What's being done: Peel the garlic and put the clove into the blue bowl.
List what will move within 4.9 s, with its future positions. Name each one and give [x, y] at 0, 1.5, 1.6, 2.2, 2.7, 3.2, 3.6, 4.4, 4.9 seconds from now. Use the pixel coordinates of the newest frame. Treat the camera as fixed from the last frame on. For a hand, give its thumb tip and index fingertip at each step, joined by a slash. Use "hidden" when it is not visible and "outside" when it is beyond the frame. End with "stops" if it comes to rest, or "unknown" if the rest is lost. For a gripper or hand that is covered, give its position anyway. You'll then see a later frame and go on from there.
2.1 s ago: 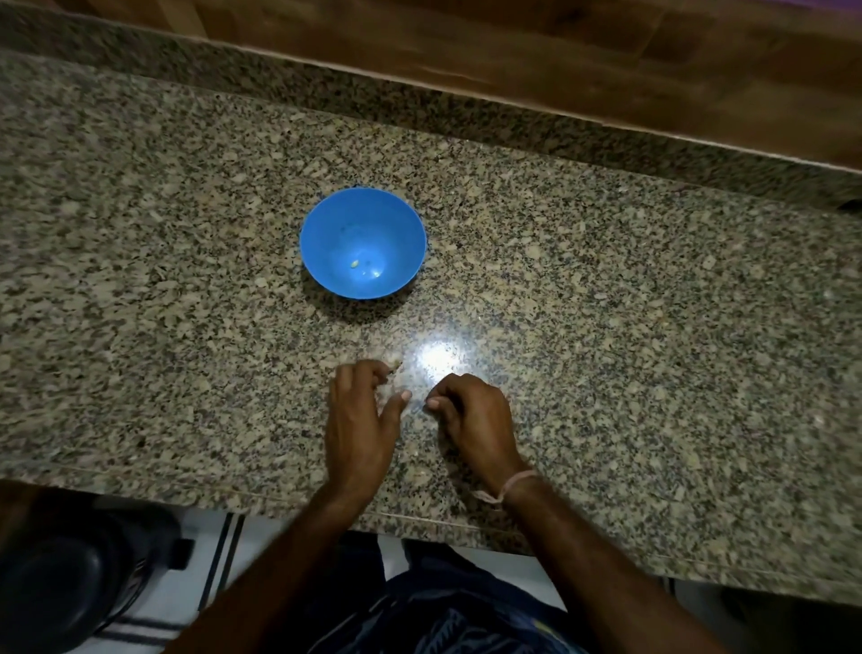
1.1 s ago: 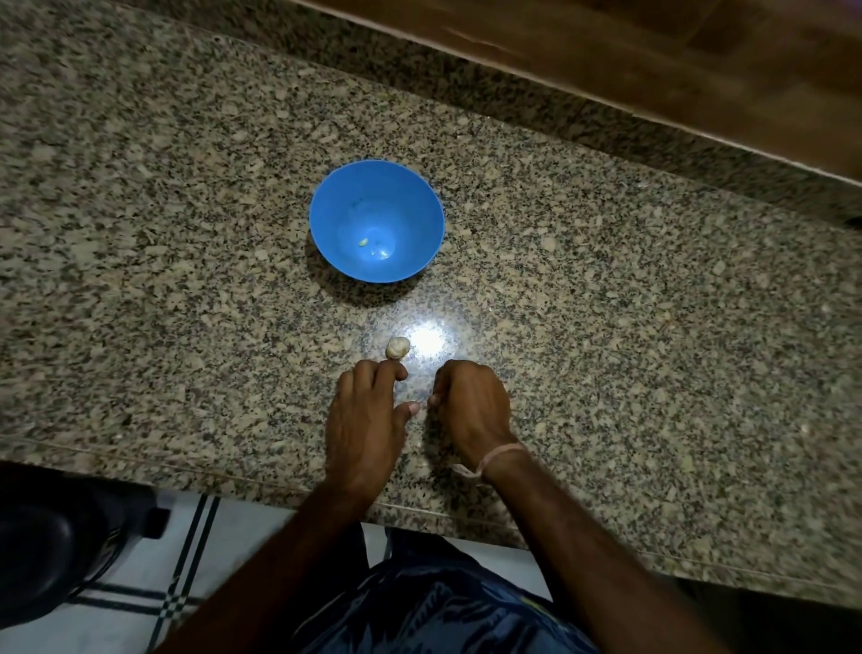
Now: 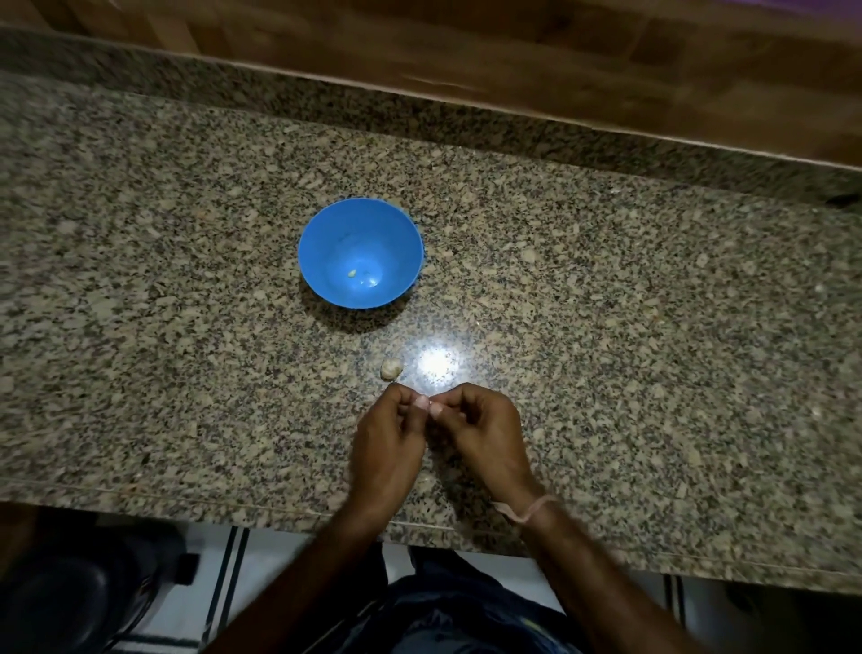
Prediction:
garlic clove: [430, 403] [457, 415] [457, 415] [459, 416] [458, 414] [450, 415] [447, 410] [458, 400] [454, 402]
left hand: [421, 395]/[424, 410] [450, 413]/[454, 411] [451, 415]/[455, 415] [455, 415]/[458, 417] [453, 415]/[457, 416] [446, 412]/[448, 415] [434, 409]/[443, 411] [440, 408]/[445, 407] [427, 395]/[437, 415]
right hand: [431, 404]/[431, 409] [465, 397]/[478, 426] [465, 398]/[479, 427] [467, 402]/[482, 431] [465, 401]/[473, 424] [457, 407]/[456, 423] [453, 404]/[449, 415] [454, 400]/[451, 411] [453, 395]/[455, 420]

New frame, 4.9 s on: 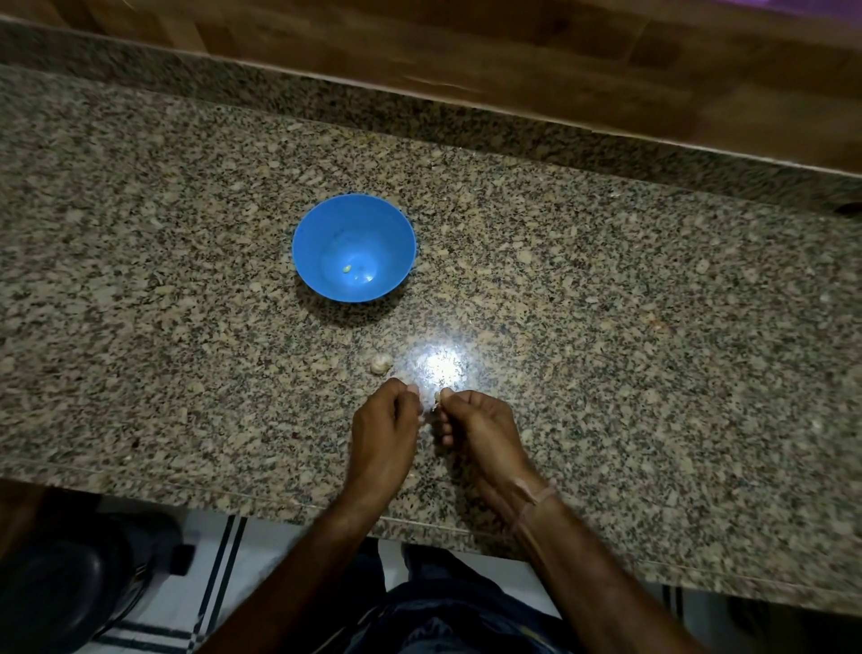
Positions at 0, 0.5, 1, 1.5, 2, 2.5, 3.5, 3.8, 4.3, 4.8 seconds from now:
garlic clove: [439, 398] [438, 404] [435, 408] [428, 405] [431, 406] [427, 410] [421, 410] [425, 416] [425, 415] [419, 406]
left hand: [412, 390]/[421, 409] [427, 404]/[430, 406] [429, 410]/[430, 418] [421, 397]/[423, 421] [422, 392]/[430, 424] [418, 392]/[421, 423] [417, 387]/[421, 423] [418, 395]/[415, 421] [423, 404]/[429, 412] [410, 400]/[415, 402]
right hand: [439, 391]/[440, 416] [432, 409]/[432, 423] [437, 405]/[443, 426] [434, 403]/[440, 424] [441, 397]/[446, 421] [435, 400]/[440, 420] [427, 403]/[429, 426] [424, 415]/[430, 423] [436, 398]/[441, 417] [424, 406]/[424, 417]

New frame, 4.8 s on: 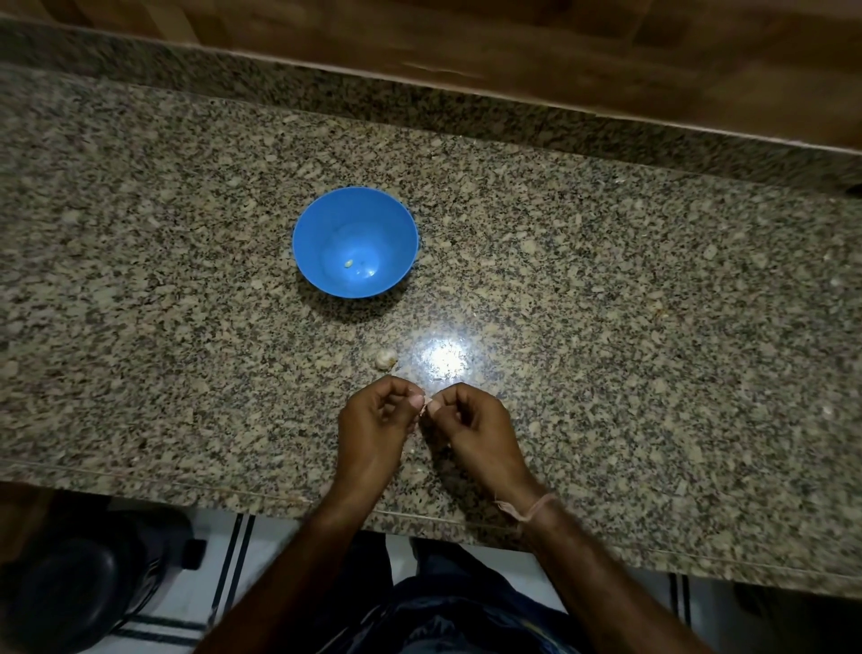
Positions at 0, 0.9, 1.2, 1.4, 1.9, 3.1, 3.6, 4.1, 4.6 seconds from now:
left hand: [416, 396]/[421, 398] [414, 397]/[419, 391] [422, 400]/[423, 394] [426, 399]/[427, 395] [421, 391]/[425, 393] [429, 397]/[432, 390] [358, 406]/[354, 382] [415, 416]/[409, 418] [365, 434]/[367, 447]
right hand: [430, 401]/[431, 412] [459, 399]/[447, 378] [437, 398]/[434, 396] [442, 397]/[436, 397] [438, 401]/[435, 393] [437, 398]/[435, 396] [453, 377]/[437, 362] [434, 410]/[432, 403] [396, 439]/[396, 441]

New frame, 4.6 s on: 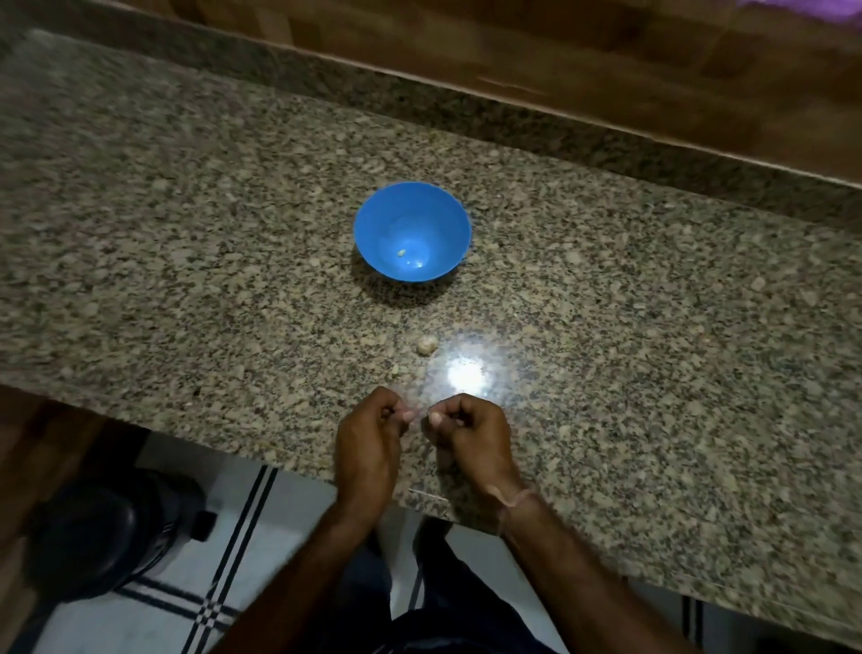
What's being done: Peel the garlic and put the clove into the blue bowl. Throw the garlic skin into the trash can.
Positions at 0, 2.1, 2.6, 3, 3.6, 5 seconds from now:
left hand: [401, 410]/[403, 421] [87, 557]/[83, 559] outside/[9, 549] outside [285, 457]/[289, 420] [403, 336]/[410, 320]
right hand: [429, 420]/[429, 422] [110, 535]/[95, 541] [39, 537]/[34, 550] outside [324, 452]/[324, 433] [436, 352]/[426, 323]

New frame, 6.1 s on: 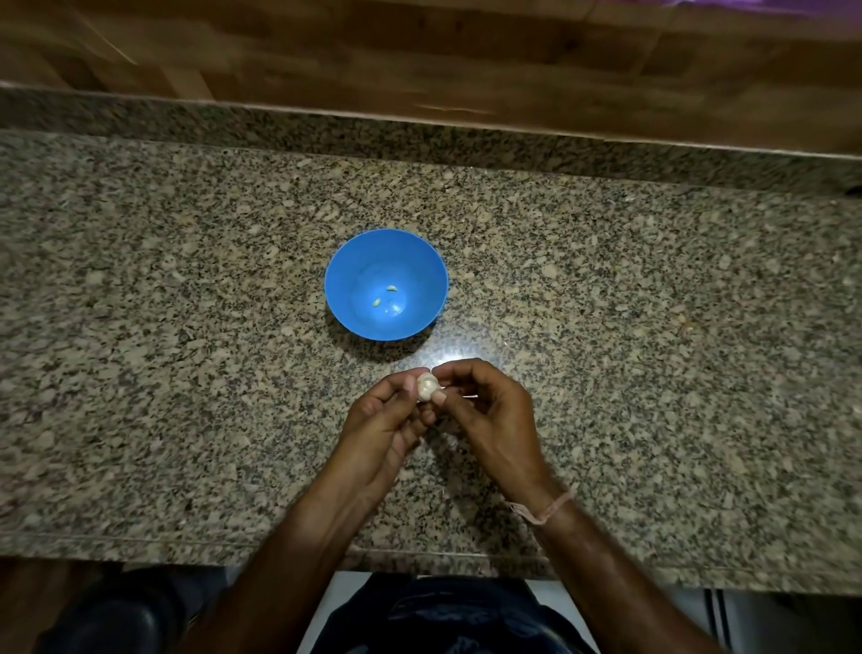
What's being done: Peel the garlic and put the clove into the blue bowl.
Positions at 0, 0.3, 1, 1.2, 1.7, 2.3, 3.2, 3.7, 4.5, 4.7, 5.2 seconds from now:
garlic bulb: [427, 387] [433, 397] [432, 403] [406, 389] stops
garlic clove: hidden hidden [443, 399] [466, 412] [461, 433] hidden hidden [445, 428] [443, 427] [445, 429] [446, 422]
left hand: [417, 382]/[432, 374] [427, 388]/[438, 379] [428, 399]/[433, 389] [412, 394]/[415, 381] [424, 446]/[412, 424] [425, 446]/[410, 421] [424, 448]/[411, 423] [436, 427]/[439, 432] [438, 430]/[439, 445] [439, 420]/[442, 436] [441, 424]/[443, 424]
right hand: [434, 392]/[436, 375] [436, 399]/[443, 391] [445, 400]/[446, 399] [460, 414]/[466, 415] [456, 441]/[457, 439] [461, 428]/[458, 433] [461, 432]/[459, 436] [447, 426]/[444, 445] [447, 422]/[453, 454] [446, 417]/[448, 450] [454, 423]/[449, 423]

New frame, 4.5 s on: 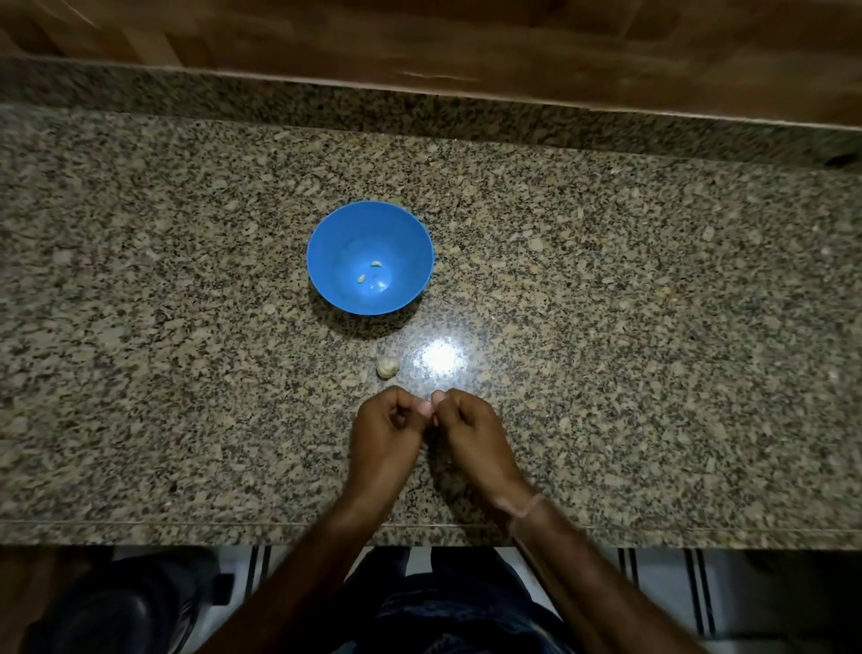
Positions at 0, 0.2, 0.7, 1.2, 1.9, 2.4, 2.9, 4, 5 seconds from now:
left hand: [426, 403]/[428, 417] [427, 394]/[430, 409] [429, 397]/[431, 397] [429, 400]/[429, 392] [438, 393]/[441, 392] [439, 401]/[443, 403] [434, 398]/[447, 412] [436, 399]/[443, 411] [435, 395]/[441, 396]
right hand: [434, 395]/[442, 427] [434, 390]/[436, 423] [442, 396]/[437, 396] [447, 392]/[440, 400] [450, 392]/[447, 405] [450, 391]/[450, 405] [448, 396]/[447, 408] [446, 396]/[441, 399] [456, 405]/[454, 402]

